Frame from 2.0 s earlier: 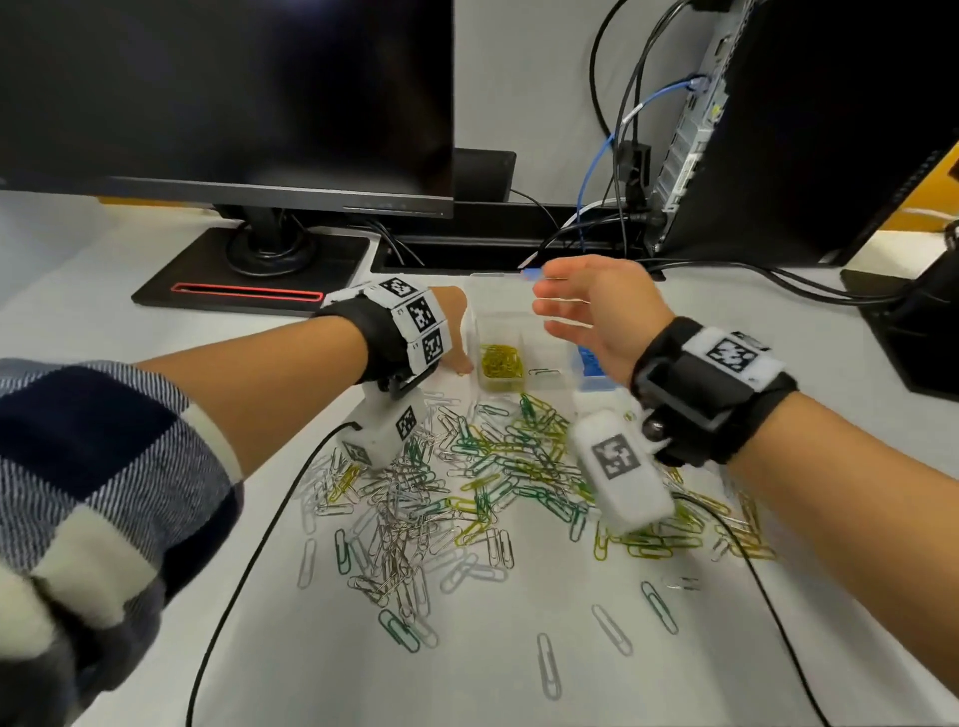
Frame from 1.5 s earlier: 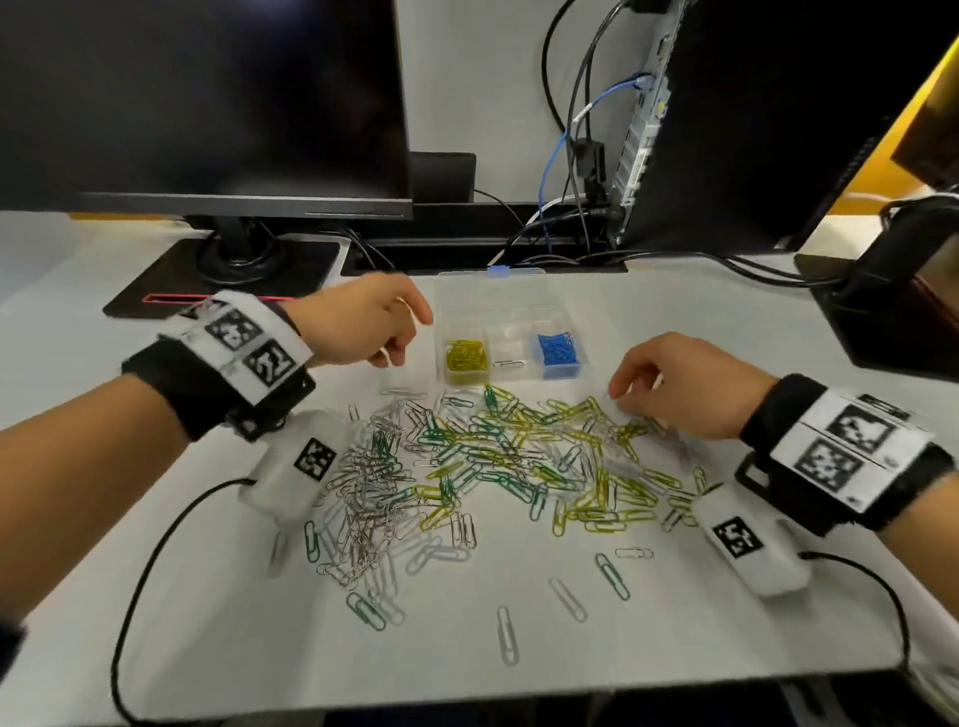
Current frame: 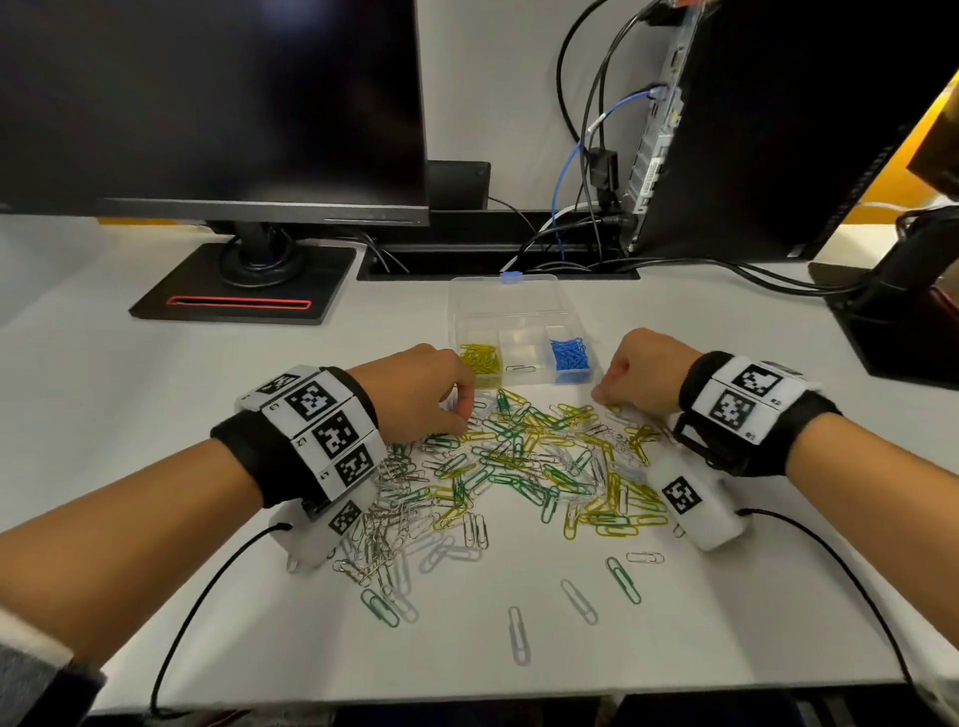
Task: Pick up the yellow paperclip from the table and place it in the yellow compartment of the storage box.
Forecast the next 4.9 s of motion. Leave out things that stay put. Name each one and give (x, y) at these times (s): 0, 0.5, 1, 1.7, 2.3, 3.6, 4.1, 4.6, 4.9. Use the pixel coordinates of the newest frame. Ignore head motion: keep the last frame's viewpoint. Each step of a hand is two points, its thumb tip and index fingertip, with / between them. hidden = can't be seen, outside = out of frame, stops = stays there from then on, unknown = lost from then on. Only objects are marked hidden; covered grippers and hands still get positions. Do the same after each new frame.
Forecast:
bunch of yellow paperclips: hidden hidden (434, 332) hidden hidden (644, 418) (612, 362) hidden hidden
bunch of yellow paperclips: hidden (706, 407) hidden hidden (747, 398) (725, 387) hidden hidden hidden
left hand: (476, 419)/(468, 415) (481, 412)/(474, 416) (436, 332)/(444, 335) (506, 395)/(484, 411) (646, 425)/(627, 414) (633, 418)/(630, 419) (618, 359)/(612, 356) (628, 366)/(647, 385) (675, 426)/(622, 418)
right hand: (595, 393)/(614, 393) (696, 393)/(677, 383) (682, 386)/(673, 390) (650, 429)/(671, 434) (730, 395)/(736, 403) (720, 396)/(712, 387) (708, 388)/(707, 385) (730, 390)/(722, 393) (730, 450)/(776, 487)

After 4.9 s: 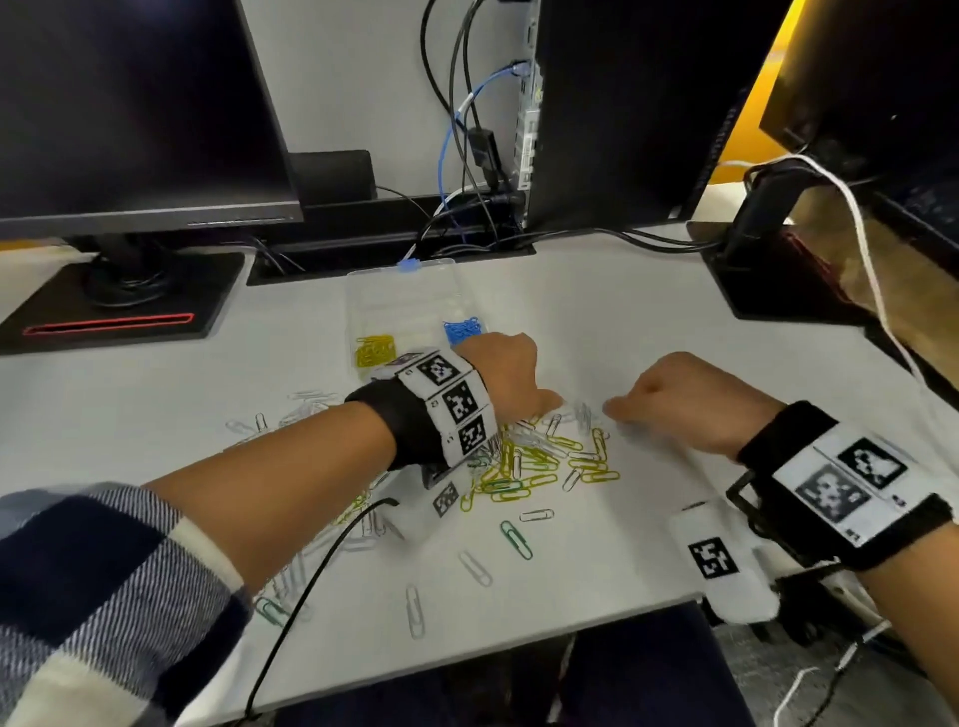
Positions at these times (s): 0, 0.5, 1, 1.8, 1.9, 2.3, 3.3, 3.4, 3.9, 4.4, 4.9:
bunch of yellow paperclips: hidden hidden hidden (492, 337) (486, 343) (483, 367) hidden hidden hidden hidden hidden
bunch of yellow paperclips: hidden hidden hidden hidden hidden hidden (649, 370) (646, 370) (651, 405) (655, 436) (639, 437)
left hand: (563, 389)/(515, 389) (546, 395)/(529, 376) (548, 380)/(526, 381) (510, 304)/(508, 322) (509, 317)/(510, 323) (486, 320)/(514, 355) (555, 463)/(557, 454) (555, 462)/(555, 450) (543, 460)/(546, 440) (549, 459)/(550, 442) (552, 457)/(548, 446)
right hand: (610, 404)/(650, 431) (603, 441)/(624, 447) (627, 383)/(657, 382) (601, 347)/(603, 351) (589, 360)/(586, 362) (559, 435)/(568, 434) (658, 372)/(676, 390) (648, 372)/(674, 393) (637, 416)/(611, 415) (611, 482)/(611, 466) (595, 481)/(600, 469)

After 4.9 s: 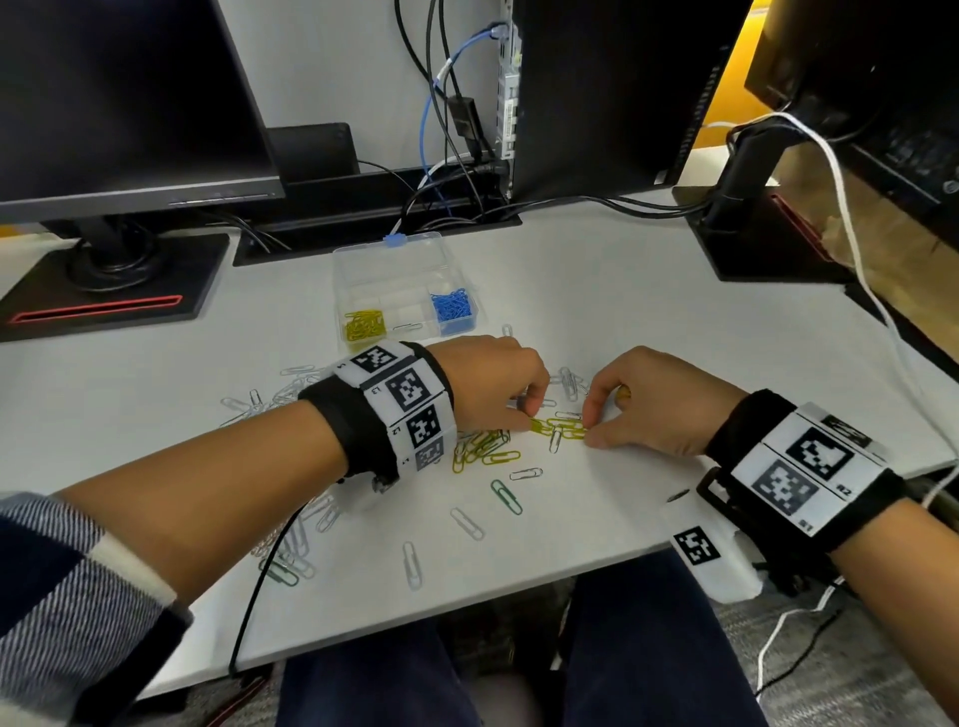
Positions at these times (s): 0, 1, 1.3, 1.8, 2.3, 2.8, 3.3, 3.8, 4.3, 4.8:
bunch of yellow paperclips: hidden hidden (532, 348) (505, 301) (482, 323) hidden hidden hidden (431, 336) (420, 337)
bunch of yellow paperclips: (622, 396) (608, 395) (617, 365) (625, 336) (641, 348) (643, 327) (646, 306) (672, 321) (614, 375) (562, 424)
left hand: (539, 419)/(535, 409) (531, 384)/(518, 393) (516, 352)/(503, 369) (506, 292)/(497, 315) (510, 302)/(510, 307) (522, 328)/(498, 372) (548, 389)/(525, 403) (551, 378)/(526, 394) (437, 331)/(439, 336) (490, 458)/(481, 452)
right hand: (581, 440)/(586, 429) (573, 430)/(579, 428) (595, 358)/(623, 357) (602, 332)/(621, 344) (615, 321)/(615, 315) (526, 340)/(562, 312) (620, 307)/(647, 312) (625, 309)/(658, 326) (593, 358)/(588, 336) (520, 466)/(534, 455)

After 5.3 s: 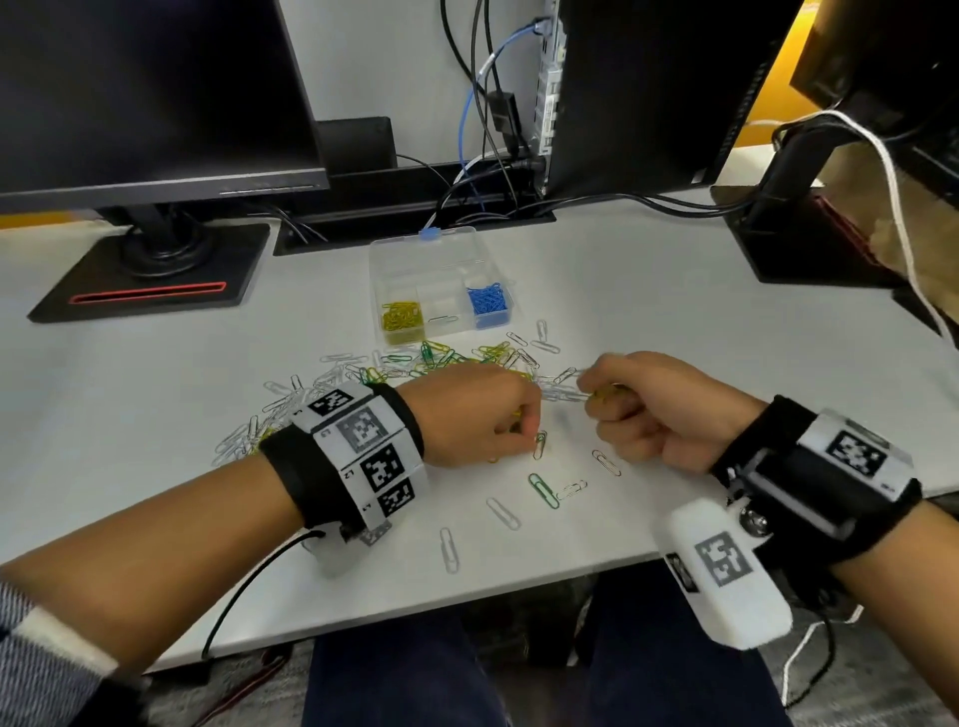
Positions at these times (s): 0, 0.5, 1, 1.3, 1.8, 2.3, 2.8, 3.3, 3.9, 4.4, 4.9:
bunch of yellow paperclips: (453, 327) (442, 327) hidden hidden hidden hidden hidden hidden (386, 313) (379, 338) (402, 354)
bunch of yellow paperclips: (607, 393) hidden hidden hidden hidden (602, 363) (608, 356) (605, 350) (620, 359) (530, 378) (534, 389)
left hand: (537, 436)/(525, 437) (453, 325)/(451, 323) (435, 318)/(422, 328) (502, 414)/(469, 421) (484, 423)/(469, 416) (477, 411)/(468, 405) (485, 403)/(455, 401) (439, 395)/(390, 394) (404, 305)/(392, 313) (399, 324)/(379, 332) (427, 332)/(410, 344)
right hand: (582, 382)/(618, 383) (615, 355)/(619, 352) (575, 378)/(573, 380) (514, 401)/(560, 389) (546, 412)/(559, 409) (587, 350)/(616, 355) (599, 341)/(622, 352) (585, 345)/(606, 359) (567, 352)/(587, 347) (498, 410)/(506, 418) (502, 423)/(516, 424)

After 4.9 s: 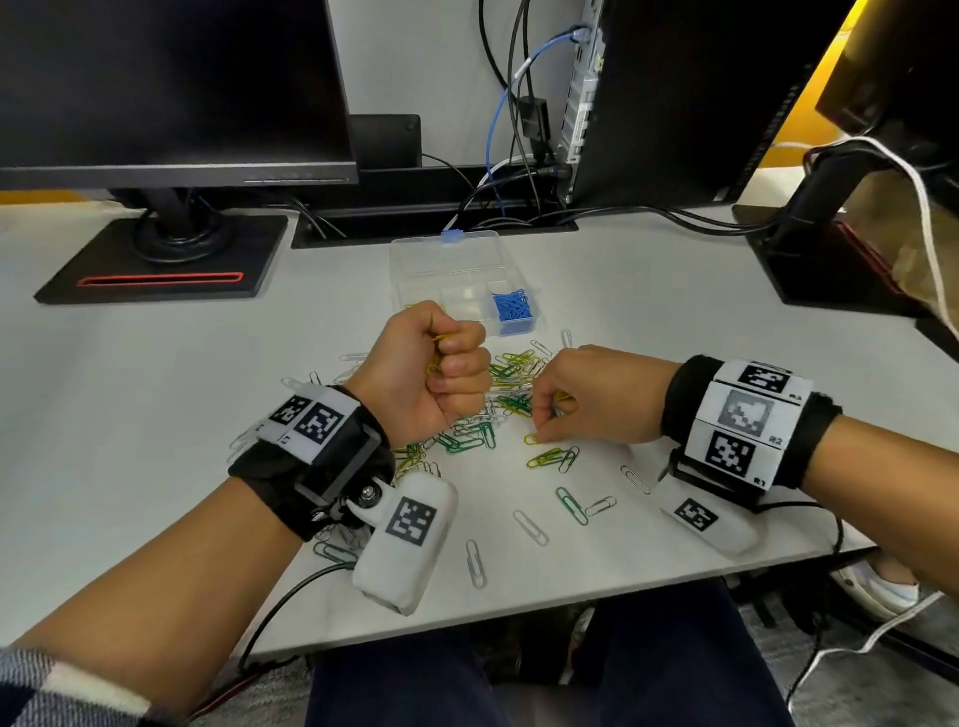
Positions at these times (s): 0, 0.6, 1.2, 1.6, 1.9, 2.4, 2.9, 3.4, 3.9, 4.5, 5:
bunch of yellow paperclips: (435, 357) hidden hidden hidden hidden (491, 394) hidden hidden hidden hidden hidden
bunch of yellow paperclips: (563, 400) (673, 381) (681, 381) (679, 380) hidden hidden hidden (642, 432) (617, 441) (659, 359) (647, 367)
left hand: (461, 335)/(445, 347) (483, 362)/(504, 363) (532, 454)/(520, 448) (541, 457)/(538, 447) (536, 439)/(535, 444) (508, 354)/(533, 379) (457, 374)/(433, 389) (414, 377)/(404, 380) (403, 390)/(401, 391) (392, 417)/(393, 411) (395, 424)/(386, 422)
right hand: (530, 433)/(542, 434) (646, 350)/(650, 355) (628, 347)/(616, 344) (626, 346)/(617, 344) (614, 364)/(609, 369) (638, 401)/(616, 439) (622, 467)/(626, 479) (588, 455)/(595, 456) (576, 459)/(597, 469) (630, 353)/(626, 362) (621, 358)/(627, 366)

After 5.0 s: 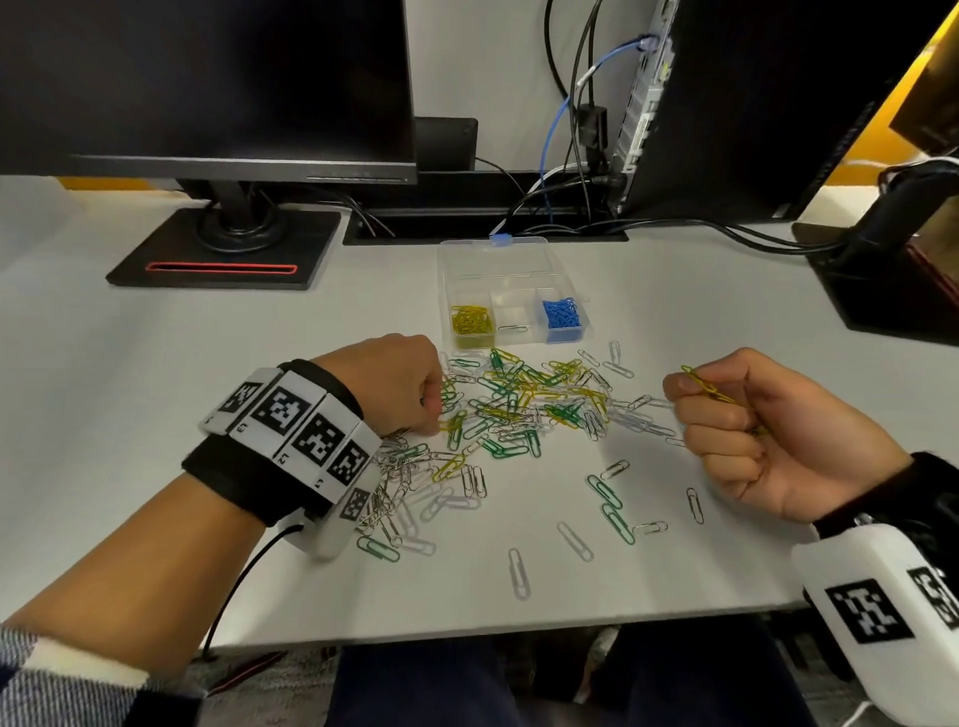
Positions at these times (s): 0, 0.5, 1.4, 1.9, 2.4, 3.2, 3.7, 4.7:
bunch of yellow paperclips: hidden (412, 321) hidden hidden (422, 322) hidden hidden (453, 383)
bunch of yellow paperclips: (710, 387) (745, 386) (587, 369) (592, 355) (598, 340) (614, 358) (629, 371) (589, 389)
left hand: (440, 425)/(431, 422) (431, 318)/(415, 318) (469, 420)/(456, 407) (453, 390)/(449, 396) (440, 315)/(428, 316) (465, 301)/(433, 337) (475, 455)/(458, 444) (480, 391)/(473, 405)
right hand: (681, 375)/(690, 384) (681, 368)/(704, 388) (534, 398)/(540, 408) (494, 411)/(499, 407) (543, 320)/(573, 318) (571, 352)/(562, 336) (579, 361)/(571, 358) (562, 414)/(566, 408)

